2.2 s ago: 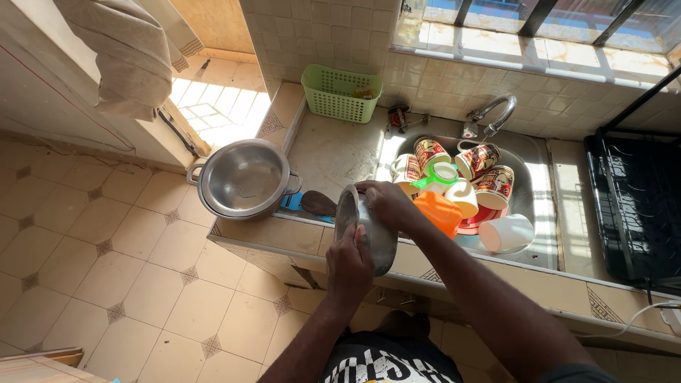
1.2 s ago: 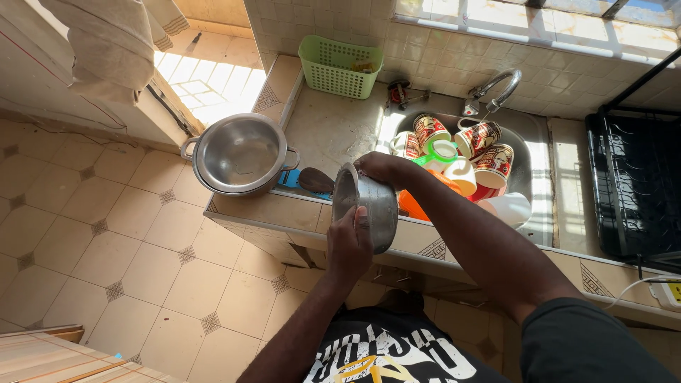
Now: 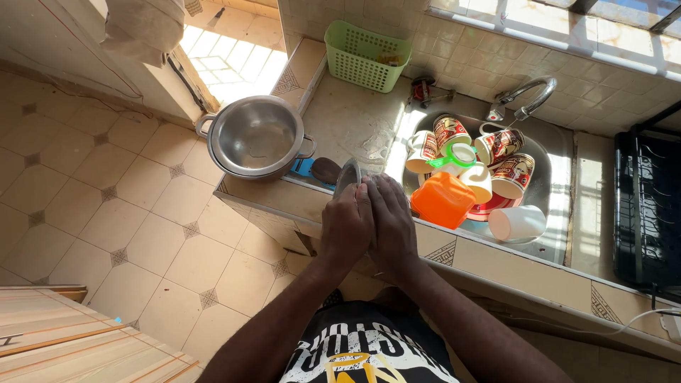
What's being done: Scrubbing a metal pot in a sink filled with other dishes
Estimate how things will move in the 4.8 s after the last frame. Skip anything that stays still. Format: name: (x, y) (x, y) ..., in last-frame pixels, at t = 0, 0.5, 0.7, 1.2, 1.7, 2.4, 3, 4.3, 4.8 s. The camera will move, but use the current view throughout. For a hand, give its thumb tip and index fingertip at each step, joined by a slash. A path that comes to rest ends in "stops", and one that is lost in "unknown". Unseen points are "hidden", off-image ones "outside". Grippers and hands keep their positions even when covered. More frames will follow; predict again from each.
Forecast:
small handleless metal pot: (360, 200) (365, 205) (364, 205) (362, 189) (361, 201) (367, 212) (375, 203) (369, 206) (366, 197)
left hand: (363, 183)/(365, 202) (361, 200)/(361, 207) (357, 198)/(359, 205) (359, 191)/(359, 209) (357, 193)/(360, 205) (371, 211)/(359, 164) (365, 188)/(355, 165) (366, 190)/(369, 175) (364, 192)/(371, 173)
right hand: (364, 211)/(365, 181) (356, 164)/(356, 178) (360, 166)/(359, 173) (360, 234)/(363, 197) (361, 161)/(353, 158) (362, 171)/(369, 177) (364, 241)/(365, 213) (369, 166)/(356, 170) (368, 190)/(360, 170)

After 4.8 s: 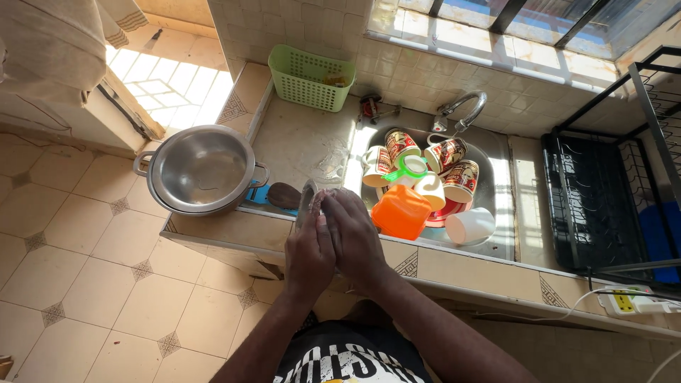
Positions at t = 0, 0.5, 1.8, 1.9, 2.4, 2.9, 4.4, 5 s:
small handleless metal pot: (323, 220) (330, 227) (330, 234) (330, 233) (333, 238) (331, 232) (335, 233) (339, 239)
left hand: (320, 217)/(326, 195) (319, 227)/(324, 196) (326, 244)/(326, 202) (331, 244)/(327, 200) (332, 210)/(318, 179) (331, 224)/(327, 195) (332, 233)/(328, 197) (344, 221)/(330, 179)
right hand: (325, 213)/(314, 194) (321, 199)/(323, 205) (330, 191)/(320, 193) (334, 189)/(321, 187) (348, 251)/(341, 221) (347, 199)/(329, 186) (339, 194)/(330, 195) (351, 218)/(346, 194)

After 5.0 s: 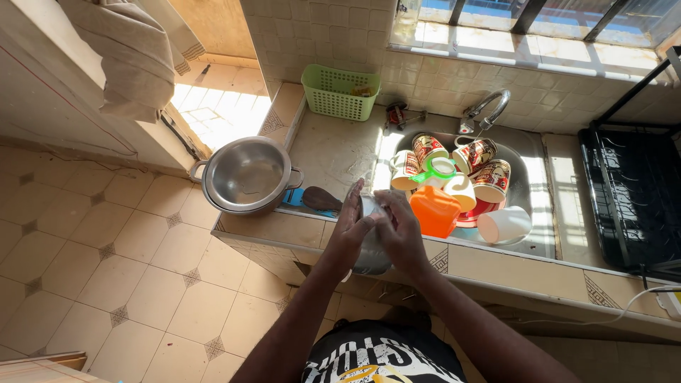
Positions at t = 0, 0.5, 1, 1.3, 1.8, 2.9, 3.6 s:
small handleless metal pot: (369, 232) (365, 223) (367, 227) (364, 220) (363, 222) (346, 216) (354, 222)
left hand: (373, 214)/(360, 178) (359, 210)/(353, 186) (360, 208)/(353, 186) (359, 208)/(351, 183) (360, 208)/(354, 186) (321, 212)/(318, 187) (329, 224)/(322, 196)
right hand: (381, 213)/(376, 192) (385, 216)/(372, 198) (368, 190)/(354, 190) (387, 210)/(372, 187) (386, 208)/(376, 192) (369, 212)/(366, 190) (371, 215)/(359, 221)

